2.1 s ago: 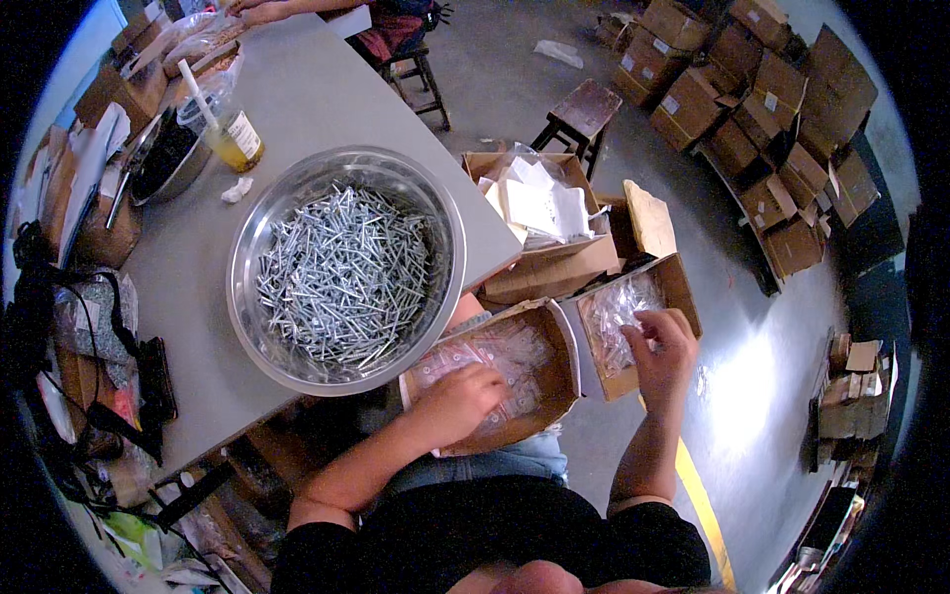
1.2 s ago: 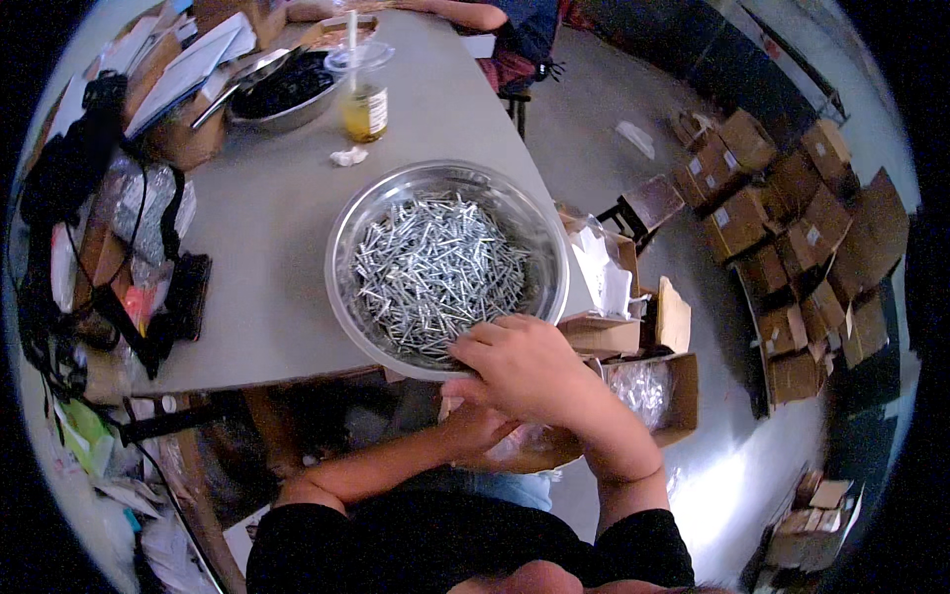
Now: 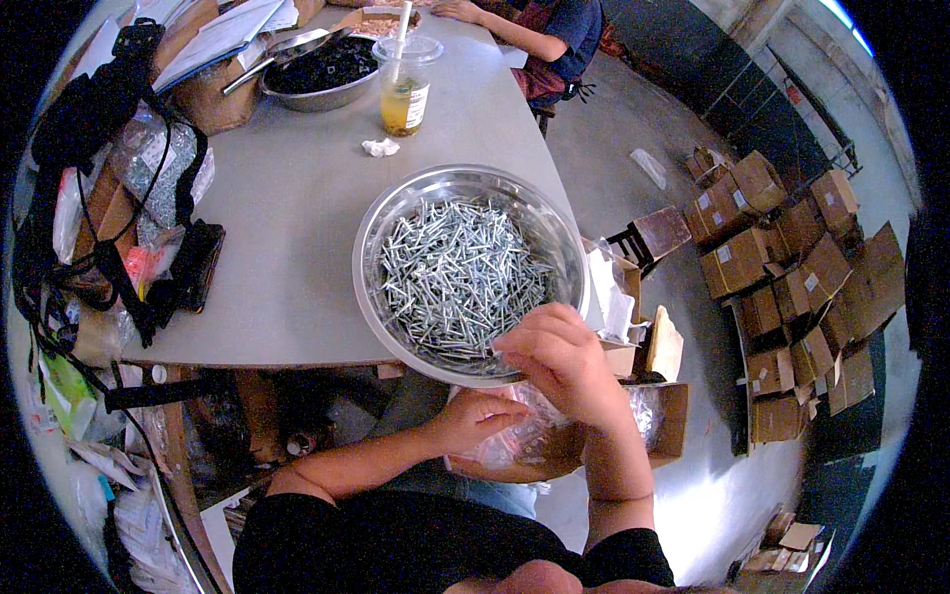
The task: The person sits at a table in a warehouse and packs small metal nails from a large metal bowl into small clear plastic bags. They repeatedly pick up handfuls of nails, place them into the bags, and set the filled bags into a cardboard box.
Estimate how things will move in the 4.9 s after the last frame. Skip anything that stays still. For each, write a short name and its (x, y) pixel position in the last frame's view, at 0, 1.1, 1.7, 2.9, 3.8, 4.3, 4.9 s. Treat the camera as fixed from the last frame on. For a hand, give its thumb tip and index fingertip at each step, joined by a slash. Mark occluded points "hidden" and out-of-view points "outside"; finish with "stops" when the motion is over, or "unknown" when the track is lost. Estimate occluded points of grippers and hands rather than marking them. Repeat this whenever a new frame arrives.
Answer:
small clear plastic bag: (522, 419) (524, 437) (507, 436) (540, 427) hidden hidden hidden
small bunch of silver nails: (497, 352) (529, 429) hidden (540, 429) hidden hidden hidden
left hand: (524, 423)/(526, 414) (532, 443)/(524, 432) (522, 454)/(519, 430) (533, 426)/(533, 417) (514, 444)/(520, 434) (520, 442)/(517, 436) (516, 415)/(510, 415)
right hand: (509, 361)/(505, 348) (541, 438)/(543, 429) (522, 448)/(520, 436) (552, 432)/(556, 424) (478, 391)/(486, 350) (516, 391)/(520, 373) (526, 387)/(518, 366)

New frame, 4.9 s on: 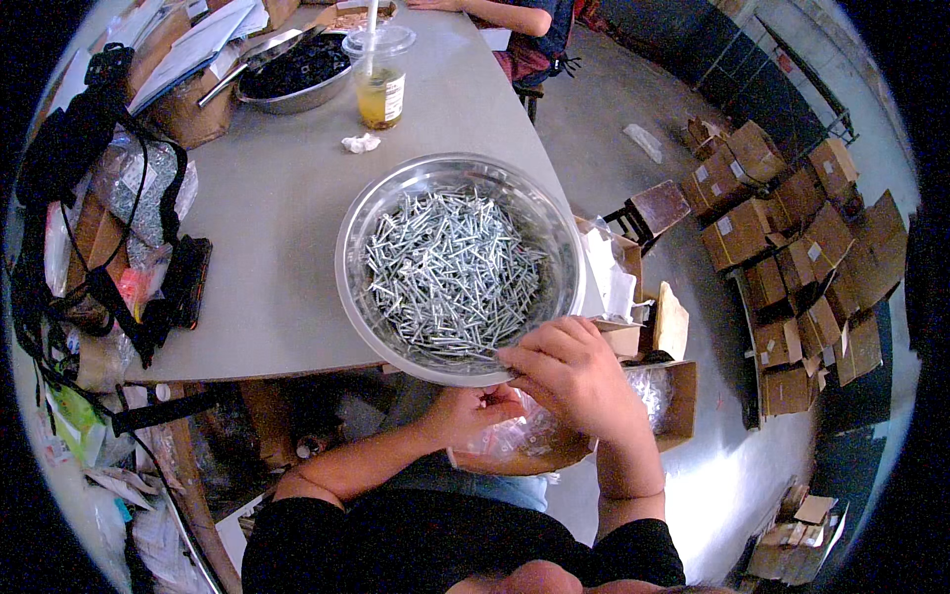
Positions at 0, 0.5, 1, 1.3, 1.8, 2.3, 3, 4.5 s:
small bunch of silver nails: (499, 358) (484, 357) (482, 368) (490, 358) (487, 351) (490, 374) hidden hidden
left hand: (519, 407)/(513, 407) (517, 415)/(525, 390) (516, 422)/(515, 406) (521, 424)/(500, 412) (524, 425)/(504, 414) (521, 423)/(502, 415) (534, 459)/(530, 431) (520, 412)/(523, 404)
right hand: (525, 381)/(516, 360) (500, 389)/(495, 347) (499, 387)/(492, 363) (509, 373)/(500, 357) (507, 357)/(489, 339) (521, 394)/(509, 379) (527, 455)/(527, 430) (572, 390)/(582, 363)

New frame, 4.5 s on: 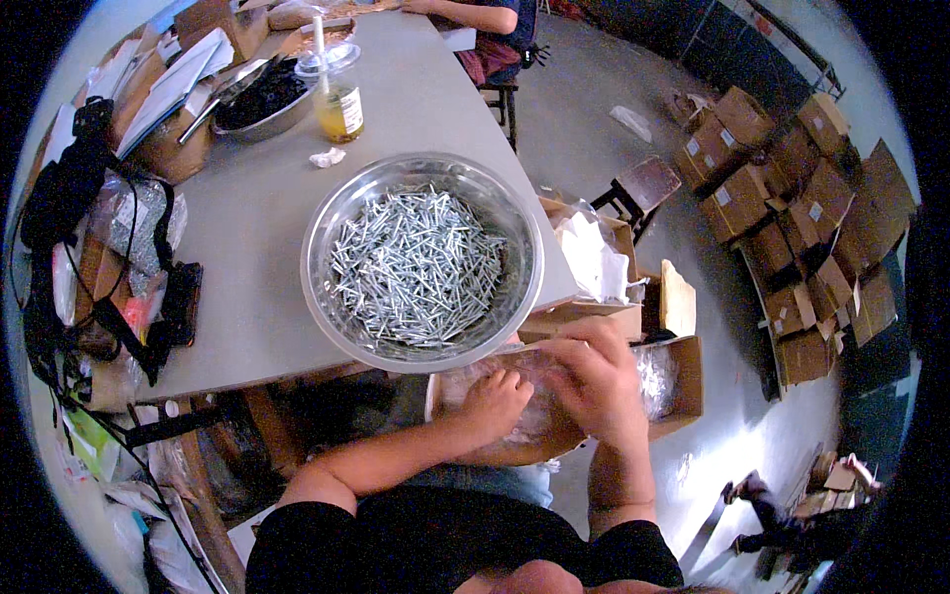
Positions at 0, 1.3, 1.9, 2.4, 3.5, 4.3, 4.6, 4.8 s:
small clear plastic bag: hidden (518, 401) (528, 415) (521, 415) (496, 425) (524, 410) hidden hidden
small bunch of silver nails: hidden (509, 349) (536, 410) (533, 410) hidden (524, 410) hidden hidden
left hand: (516, 404)/(518, 395) (514, 415)/(511, 404) (516, 416)/(507, 412) (505, 419)/(502, 413) (513, 451)/(514, 423) (519, 411)/(519, 400) (515, 428)/(519, 416) (509, 433)/(508, 427)
right hand: (546, 374)/(550, 345) (528, 366)/(519, 349) (546, 418)/(548, 408) (543, 417)/(546, 407) (513, 437)/(509, 421) (538, 414)/(541, 407) (645, 389)/(654, 377) (599, 380)/(611, 358)

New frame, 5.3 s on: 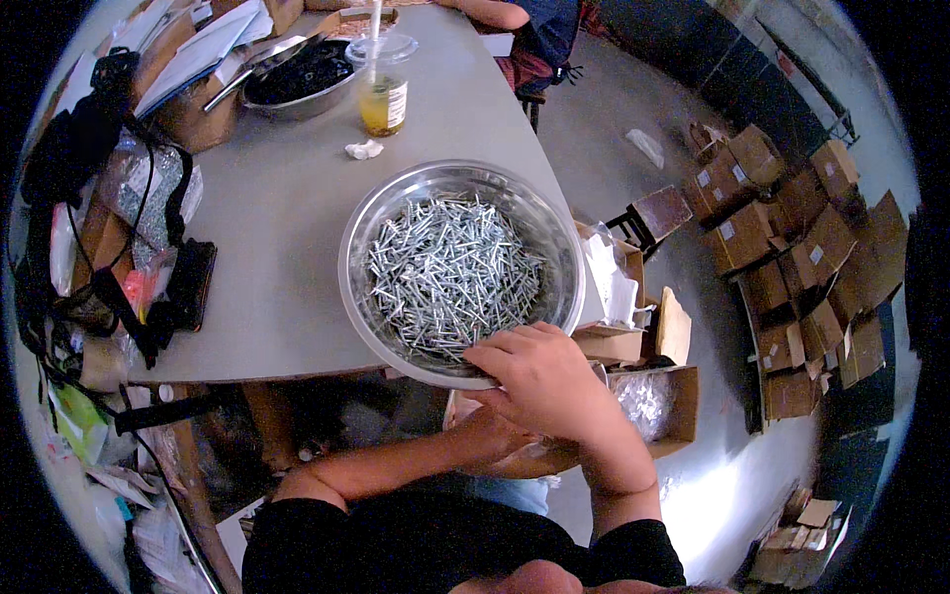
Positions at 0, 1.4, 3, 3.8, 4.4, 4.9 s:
small clear plastic bag: hidden (532, 413) (513, 425) (559, 415) hidden hidden
left hand: (531, 443)/(527, 437) (527, 410)/(530, 406) (527, 449)/(531, 420) (531, 424)/(533, 416) (517, 431)/(511, 423) (535, 443)/(538, 435)
right hand: (480, 397)/(475, 358) (548, 428)/(545, 423) (529, 443)/(526, 428) (588, 416)/(591, 409) (607, 380)/(621, 363) (469, 396)/(479, 363)

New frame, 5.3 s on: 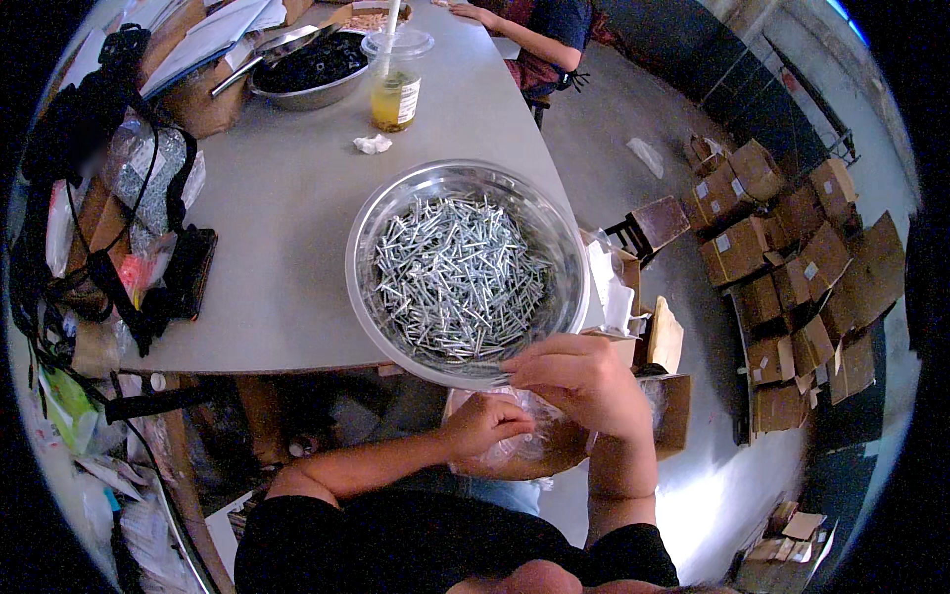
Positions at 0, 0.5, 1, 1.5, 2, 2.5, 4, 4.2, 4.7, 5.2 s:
small clear plastic bag: (531, 423) (528, 425) (519, 432) (543, 424) (518, 416) (505, 425) hidden hidden hidden hidden
small bunch of silver nails: (502, 371) (526, 392) (544, 407) (558, 419) (526, 410) hidden hidden hidden hidden hidden
left hand: (527, 430)/(528, 425) (522, 415)/(521, 412) (521, 422)/(510, 424) (517, 433)/(516, 427) (516, 435)/(518, 411) (522, 443)/(524, 412) (498, 453)/(503, 448) (511, 449)/(513, 443) (515, 424)/(523, 412) (521, 415)/(524, 411)
right hand: (528, 385)/(522, 373) (540, 439)/(537, 423) (524, 447)/(522, 440) (562, 427)/(561, 416) (540, 418)/(538, 409) (517, 438)/(512, 422) (632, 404)/(646, 392) (570, 394)/(580, 363) (480, 398)/(483, 358) (473, 398)/(466, 361)

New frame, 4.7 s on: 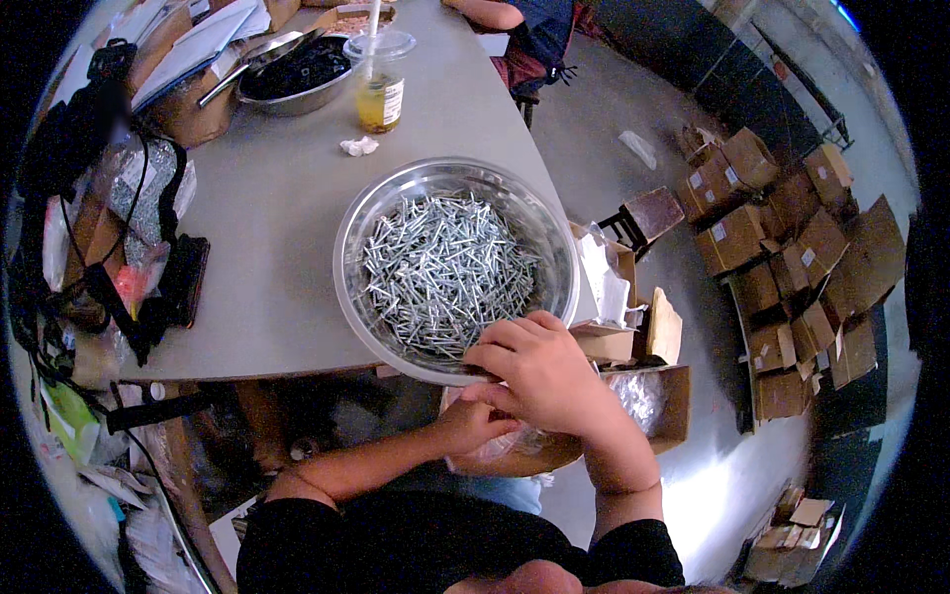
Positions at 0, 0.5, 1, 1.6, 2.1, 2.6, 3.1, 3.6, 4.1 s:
small clear plastic bag: (512, 432) (512, 426) (514, 417) (509, 404) (514, 409) (498, 404) (497, 407) (502, 403) (506, 413)
small bunch of silver nails: hidden hidden (479, 368) (505, 372) (480, 341) (508, 365) (503, 364) (506, 369) (507, 407)
left hand: (513, 421)/(521, 409) (517, 413)/(521, 408) (515, 413)/(515, 407) (511, 404)/(513, 396) (512, 415)/(512, 408) (500, 407)/(502, 386) (501, 413)/(496, 400) (521, 427)/(500, 413) (534, 431)/(531, 398)
right hand: (473, 397)/(474, 357) (466, 397)/(458, 360) (499, 388)/(488, 365) (525, 384)/(519, 375) (495, 339)/(491, 330) (515, 386)/(511, 358) (505, 388)/(508, 356) (528, 383)/(521, 370) (526, 429)/(514, 413)

